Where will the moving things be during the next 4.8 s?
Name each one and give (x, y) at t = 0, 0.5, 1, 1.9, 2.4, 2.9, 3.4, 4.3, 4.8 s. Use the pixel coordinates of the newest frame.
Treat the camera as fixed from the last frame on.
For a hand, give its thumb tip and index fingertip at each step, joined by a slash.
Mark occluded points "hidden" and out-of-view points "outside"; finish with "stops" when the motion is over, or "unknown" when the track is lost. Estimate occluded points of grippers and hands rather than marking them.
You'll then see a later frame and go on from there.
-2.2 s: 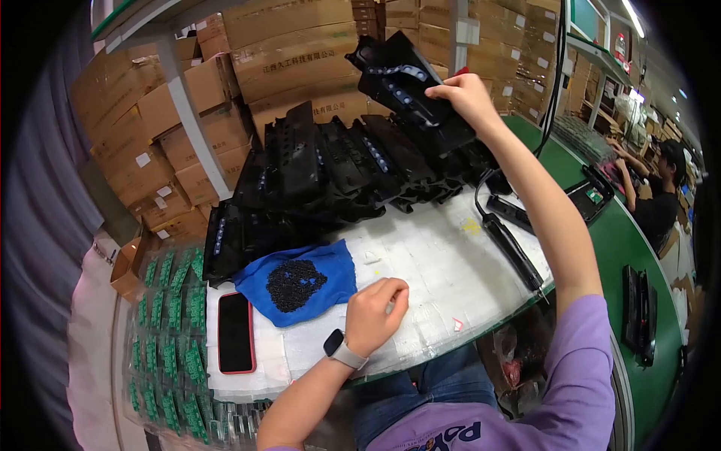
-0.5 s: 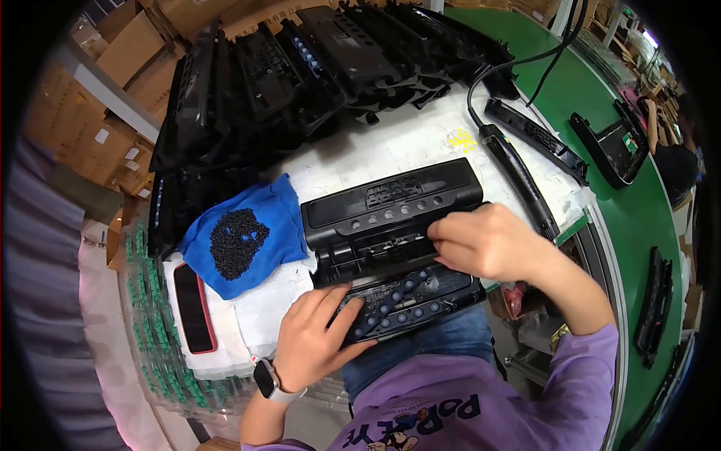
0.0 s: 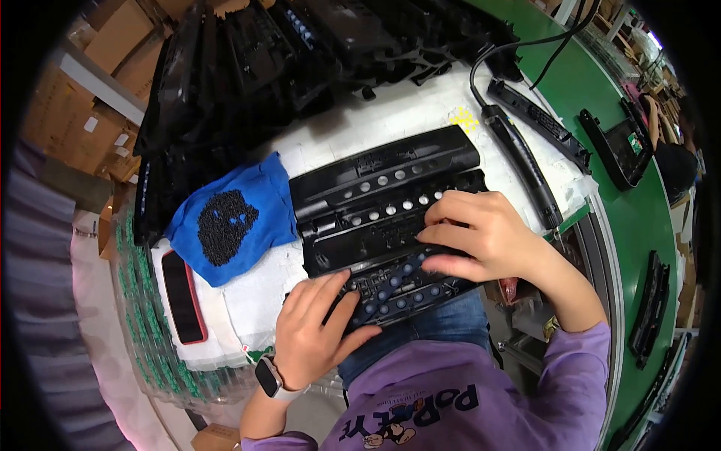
black plastic panel: (383, 171) (383, 171) (383, 171) (387, 171) (378, 180) (375, 180) (382, 127) (373, 135) (389, 130)
black plastic panel: (389, 228) (408, 230) stops
blue rubber button strip: (394, 282) (375, 284) (404, 266) (404, 208) stops
blue rubber button strip: hidden hidden hidden hidden hidden hidden (392, 179) (391, 172) (389, 153)
left hand: (372, 331)/(353, 296) (386, 312)/(369, 272) (376, 278)/(384, 261) (363, 244)/(359, 219) (285, 191)/(269, 165) (267, 191)/(269, 171) (338, 200)/(331, 190) (355, 198)/(345, 193) (370, 157)/(360, 147)
right hand: (435, 258)/(444, 237) (419, 270)/(424, 265) (422, 236)/(418, 249) (432, 188)/(429, 167) (423, 163)/(418, 140) (429, 160)/(423, 140) (440, 128)/(443, 110) (417, 150)/(406, 144) (403, 158)/(370, 137)

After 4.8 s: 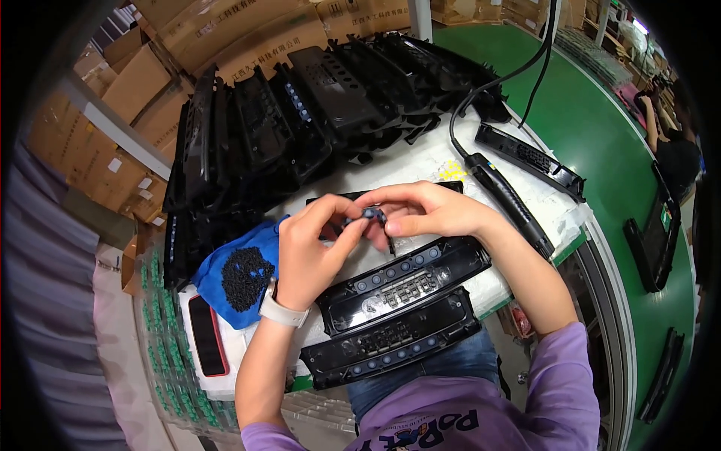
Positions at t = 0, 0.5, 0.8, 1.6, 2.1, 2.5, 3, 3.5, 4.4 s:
black plastic panel: (377, 198) (385, 212) (384, 212) (382, 240) (377, 230) (377, 224) (371, 215) stops
black plastic panel: (402, 286) (402, 286) (402, 286) (409, 275) (406, 266) (405, 260) (393, 257) stops
black plastic panel: (390, 339) (390, 339) (390, 339) (407, 324) (411, 306) (414, 293) (408, 303) stops
blue rubber button strip: (377, 220) (385, 197) (384, 199) (369, 211) stops
left hand: (362, 224)/(353, 216) (351, 206)/(354, 198) (357, 212)/(359, 199) (406, 364)/(399, 300) (411, 344)/(389, 283) (421, 324)/(390, 266) (302, 344)/(277, 323) (219, 398)/(198, 399) (210, 398)/(192, 399)
right hand: (389, 223)/(363, 204) (404, 200)/(399, 188) (413, 199)/(408, 187) (421, 208)/(403, 212) (418, 238)/(398, 201) (422, 226)/(406, 201) (431, 221)/(420, 212) (394, 286)/(383, 270) (351, 375)/(327, 372)

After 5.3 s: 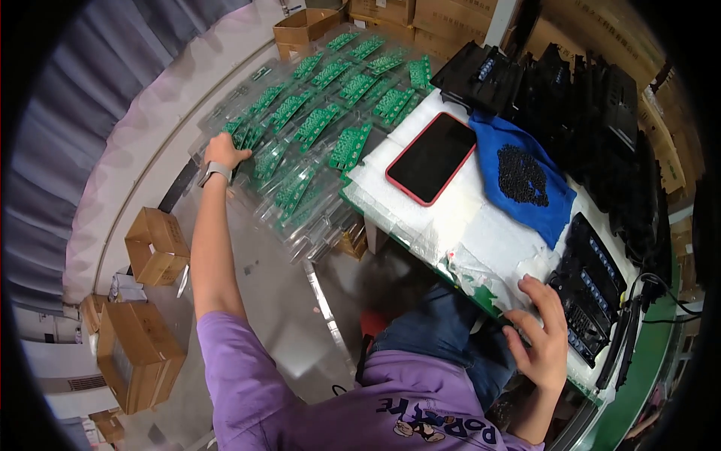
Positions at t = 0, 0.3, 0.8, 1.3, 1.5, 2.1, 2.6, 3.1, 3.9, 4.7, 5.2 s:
green circuit board: hidden hidden (558, 315) (606, 316) (609, 308) (618, 271) (598, 259) (594, 258) (601, 261) stops
green circuit board: hidden hidden (556, 299) (597, 311) (601, 305) (585, 256) (579, 240) (578, 243) (580, 260) (590, 294) (586, 293)
green circuit board: hidden hidden (555, 296) (601, 302) (606, 292) (587, 241) (579, 222) (575, 226) (568, 279) (568, 259) (570, 258)
left hand: (247, 151)/(228, 143) (269, 113)/(256, 105) (570, 321)/(569, 281) (608, 318)/(605, 306) (621, 300)/(606, 298) (606, 248)/(588, 246) (597, 242)/(581, 222) (592, 250)/(578, 225) (593, 221)/(592, 253) (585, 216)/(577, 247) (588, 218)/(577, 249)
right hand: (511, 332)/(517, 316) (502, 334)/(510, 314) (565, 334)/(572, 329) (605, 328)/(617, 324) (613, 316)/(633, 298) (621, 289)/(628, 273) (598, 279)/(604, 268) (595, 286)/(607, 271) (596, 283)/(603, 263) (592, 316)/(601, 307) (586, 324)/(598, 310)

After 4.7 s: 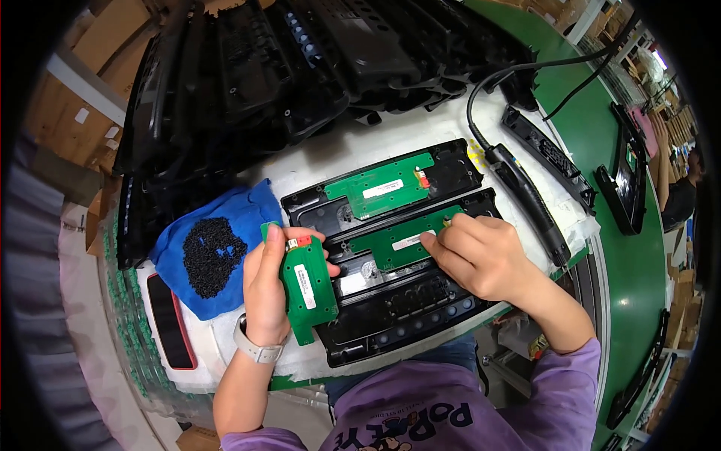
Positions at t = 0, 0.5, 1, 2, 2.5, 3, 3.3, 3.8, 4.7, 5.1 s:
green circuit board: (304, 284) (303, 284) (307, 283) (342, 293) (423, 313) (418, 314) (419, 310) stops
black electric screwdriver: (528, 203) (528, 203) (528, 203) (528, 203) (528, 203) (528, 203) (528, 203) (528, 203) (525, 194) (595, 218)
left hand: (268, 224)/(316, 238) (271, 222)/(319, 241) (275, 221)/(320, 237) (239, 303)/(291, 229) (387, 354)/(426, 284) (389, 349)/(423, 282) (391, 347)/(421, 279) (346, 313)/(341, 263) (202, 227)/(217, 225) (274, 211)/(289, 219)
right hand: (440, 251)/(436, 238) (440, 271)/(436, 244) (445, 260)/(448, 244) (393, 287)/(371, 258) (452, 296)/(436, 289) (446, 299)/(431, 287) (447, 300)/(432, 281) (437, 306)/(433, 267) (520, 216)/(530, 185) (578, 262)/(553, 171)

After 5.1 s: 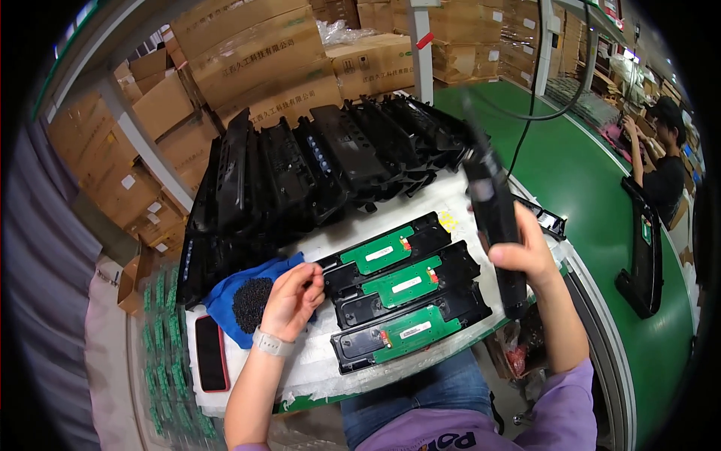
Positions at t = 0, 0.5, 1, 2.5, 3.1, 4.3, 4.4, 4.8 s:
black electric screwdriver: (496, 220) (406, 149) (404, 160) (384, 180) (374, 181) (394, 174) stops
left hand: (308, 266)/(317, 272) (340, 273)/(348, 273) (339, 278)/(351, 277) (351, 286)/(356, 279) (351, 288)/(355, 284) (347, 286)/(351, 277) stops
right hand: (498, 253)/(474, 207) (429, 92)/(360, 92) (428, 124)/(372, 136) (414, 170)/(365, 166) (344, 194)/(344, 188) (405, 142)/(364, 156) stops

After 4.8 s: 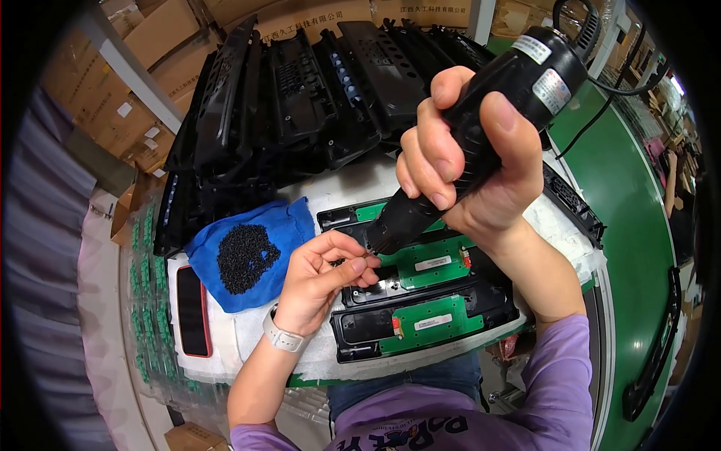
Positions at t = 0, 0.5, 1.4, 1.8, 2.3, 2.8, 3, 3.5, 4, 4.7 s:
black electric screwdriver: (481, 135) (459, 132) (396, 123) (432, 129) (485, 139) (482, 151) (491, 154) (483, 151) (471, 123) (413, 113)
left hand: (359, 262)/(361, 249) (354, 248)/(354, 240) (341, 237)/(352, 246) (344, 239)/(350, 238) (347, 240)/(359, 253) (343, 246)/(353, 246) (342, 244)/(355, 246) (344, 243)/(354, 255) (361, 256)/(366, 256) (368, 259)/(373, 249)
right hand: (505, 86)/(432, 91) (460, 72)/(422, 83) (346, 137)/(365, 144) (389, 134)/(386, 124) (526, 103)/(463, 82) (517, 114)/(455, 93) (526, 124)/(468, 94) (517, 96)/(467, 87) (463, 72)/(432, 81) (367, 112)/(379, 120)

